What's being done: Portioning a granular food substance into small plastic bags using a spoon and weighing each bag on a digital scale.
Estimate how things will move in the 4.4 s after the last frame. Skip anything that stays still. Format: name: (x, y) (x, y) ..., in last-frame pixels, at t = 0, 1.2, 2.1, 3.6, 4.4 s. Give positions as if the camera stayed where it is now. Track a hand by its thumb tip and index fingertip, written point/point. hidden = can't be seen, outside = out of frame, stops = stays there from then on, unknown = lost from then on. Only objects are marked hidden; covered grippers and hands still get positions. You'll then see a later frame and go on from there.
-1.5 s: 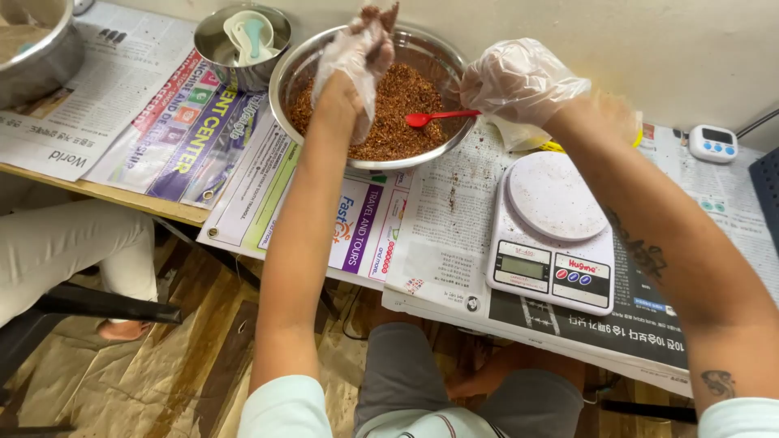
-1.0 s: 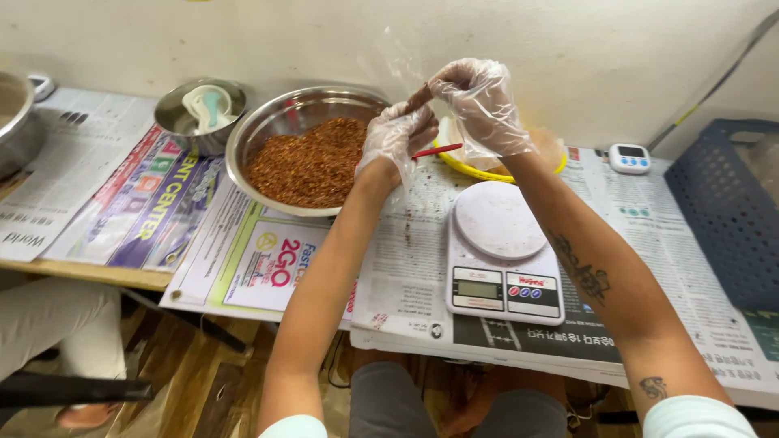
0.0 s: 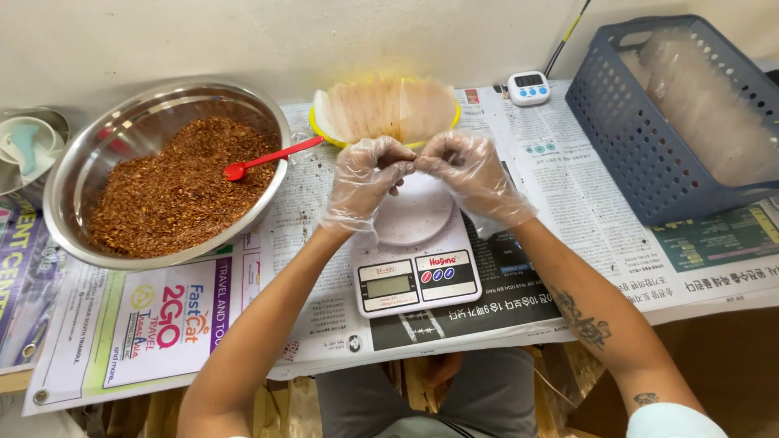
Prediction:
small clear plastic bag: (414, 151) (409, 167) (414, 174) (413, 175) (402, 192)
left hand: (413, 165)/(414, 154) (402, 171)/(400, 169) (411, 177)/(409, 187) (404, 179)/(409, 188) (378, 161)/(376, 155)
right hand: (410, 162)/(418, 160) (412, 179)/(417, 163) (412, 181)/(417, 186) (439, 177)/(422, 184) (416, 188)/(417, 166)

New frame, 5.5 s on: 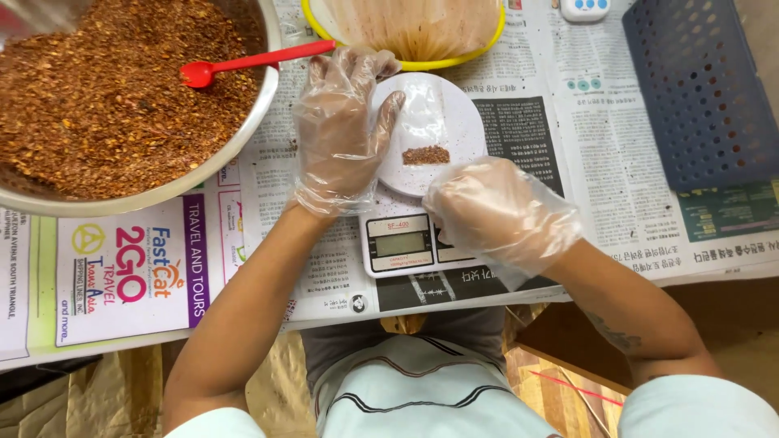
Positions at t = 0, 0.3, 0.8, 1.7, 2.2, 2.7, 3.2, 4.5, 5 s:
small clear plastic bag: (424, 130) (424, 130) (424, 130) (424, 130) (406, 131) (559, 179) outside hidden hidden
left hand: (400, 84)/(388, 63) (394, 83)/(388, 62) (402, 97)/(399, 79) (412, 108)/(389, 69) (394, 122)/(391, 84) (559, 175)/(568, 173) outside outside outside
right hand: (468, 178)/(451, 201) (455, 199)/(443, 190) (452, 148)/(442, 156) (475, 84)/(469, 63) (488, 122)/(491, 107) (647, 230)/(643, 142) outside (680, 109)/(686, 131) outside

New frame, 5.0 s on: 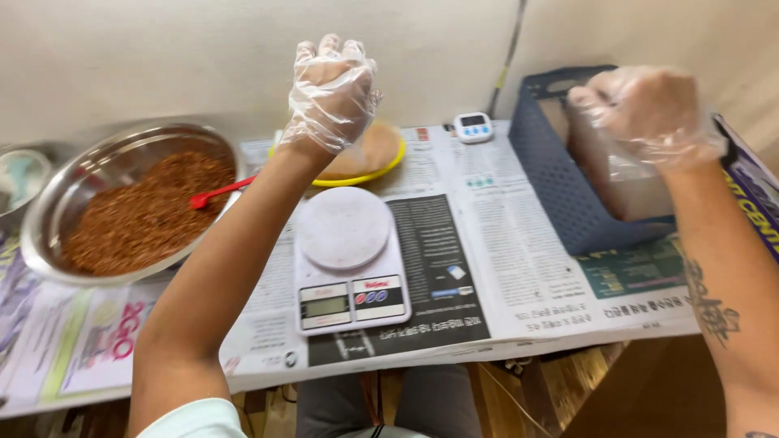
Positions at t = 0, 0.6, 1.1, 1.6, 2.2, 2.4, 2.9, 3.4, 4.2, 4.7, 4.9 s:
small clear plastic bag: hidden hidden hidden (356, 152) (357, 149) (348, 166) (350, 188) (350, 173) (344, 195) stops
left hand: (370, 85)/(356, 84) (344, 160)/(350, 139) (354, 178)/(349, 140) (345, 180)/(354, 153) (350, 142)/(344, 131) (353, 152)/(350, 147) (348, 180)/(346, 184) (353, 191)/(354, 189) (336, 212)/(352, 194) (348, 192)/(341, 188) (343, 194)/(340, 196)
right hand: (578, 91)/(592, 95) (387, 147)/(383, 142) (355, 146)/(363, 146) (367, 151)/(366, 154) (373, 142)/(369, 148) (356, 173)/(359, 171) (349, 181)/(368, 161) (359, 171)/(370, 177) (334, 181)/(350, 191) (342, 189)/(360, 160) (343, 186)/(365, 168)

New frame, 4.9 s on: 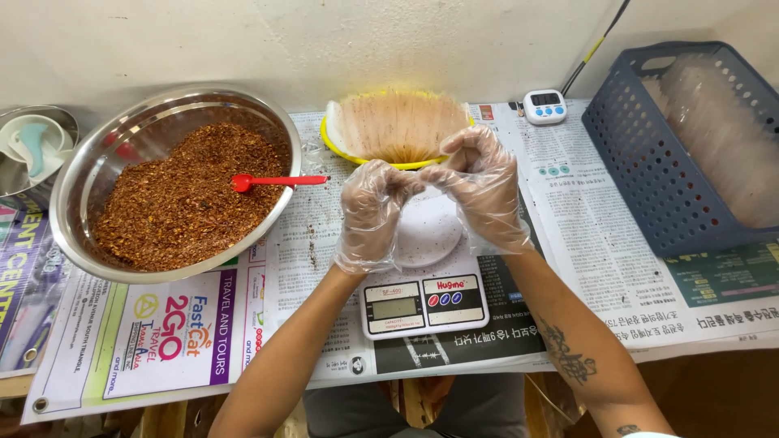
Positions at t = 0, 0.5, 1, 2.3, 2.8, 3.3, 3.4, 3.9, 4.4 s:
red plastic spoon: (279, 181) (279, 181) (279, 181) (279, 181) (249, 167) (229, 157) (222, 110) (204, 147) (222, 158)
small clear plastic bag: (422, 183) (407, 186) (416, 174) (220, 127) (144, 142) (125, 141) (100, 139) (123, 137) (127, 147)
left hand: (420, 180)/(414, 181) (408, 163)/(414, 174) (411, 168)/(412, 172) (215, 112)/(185, 108) (135, 136)/(116, 125) (132, 132)/(101, 129) (92, 132)/(73, 129) (133, 130)/(101, 134) (105, 146)/(102, 144)
right hand: (417, 169)/(444, 149) (421, 165)/(431, 148) (427, 162)/(438, 144) (307, 177)/(285, 119) (261, 147)/(267, 166) (252, 157)/(253, 156) (238, 120)/(251, 133) (222, 141)/(210, 155) (222, 148)/(231, 156)

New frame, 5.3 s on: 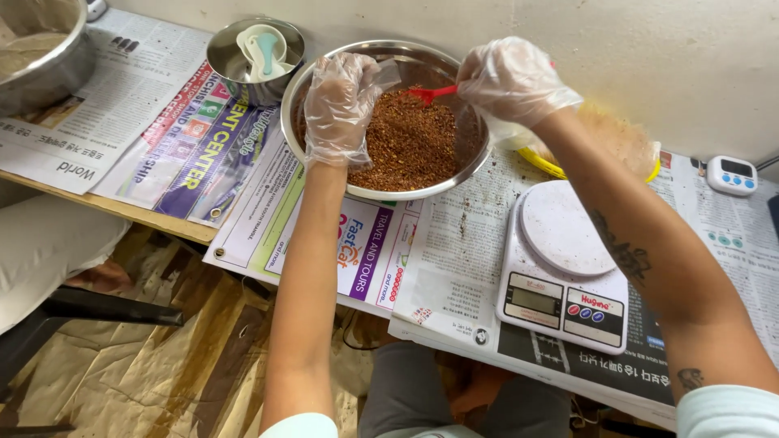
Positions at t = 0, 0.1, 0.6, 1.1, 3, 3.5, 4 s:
red plastic spoon: (450, 90) (460, 85) (441, 59) (449, 46) (456, 30) hidden hidden
small clear plastic bag: (382, 75) (383, 76) (391, 77) (369, 77) (357, 62) (382, 70) (369, 74)
left hand: (376, 84)/(366, 65) (379, 83)/(371, 67) (378, 80)/(352, 60) (364, 68)/(366, 64) (333, 59)/(385, 70) (384, 85)/(392, 88) (351, 55)/(384, 73)
right hand: (466, 89)/(458, 93) (477, 84)/(476, 83) (466, 54)/(460, 58) (482, 37)/(488, 36) (554, 26)/(547, 28) unknown

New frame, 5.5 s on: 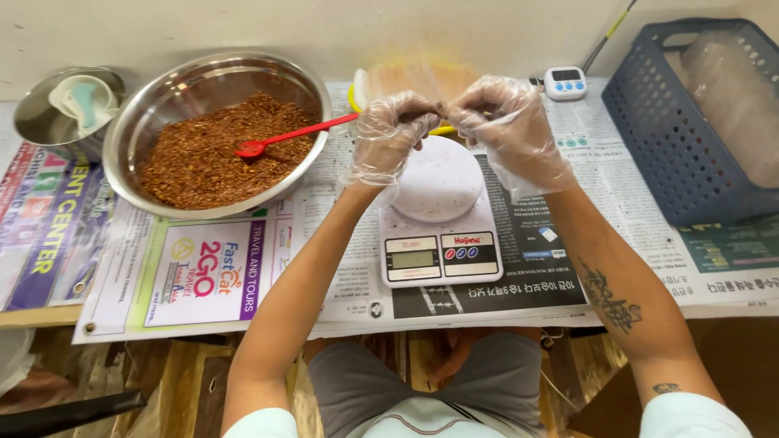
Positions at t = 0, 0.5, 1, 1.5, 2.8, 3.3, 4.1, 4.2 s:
small clear plastic bag: (441, 107) (457, 123) hidden hidden hidden hidden hidden hidden
small clear plastic bag: (441, 107) (457, 121) (436, 154) (441, 153) (429, 144) (426, 139) (430, 132) (429, 132)
left hand: (439, 120)/(440, 114) (444, 141)/(446, 128) (427, 160)/(423, 151) (426, 158)/(423, 156) (420, 147)/(417, 146) (422, 147)/(417, 143) (417, 135)/(419, 133) (416, 135)/(418, 135)
right hand: (449, 112)/(453, 115) (466, 112)/(466, 107) (451, 162)/(442, 162) (459, 261)/(443, 245) (435, 135)/(440, 143) (438, 147)/(438, 152) (447, 130)/(445, 139) (448, 135)/(444, 133)

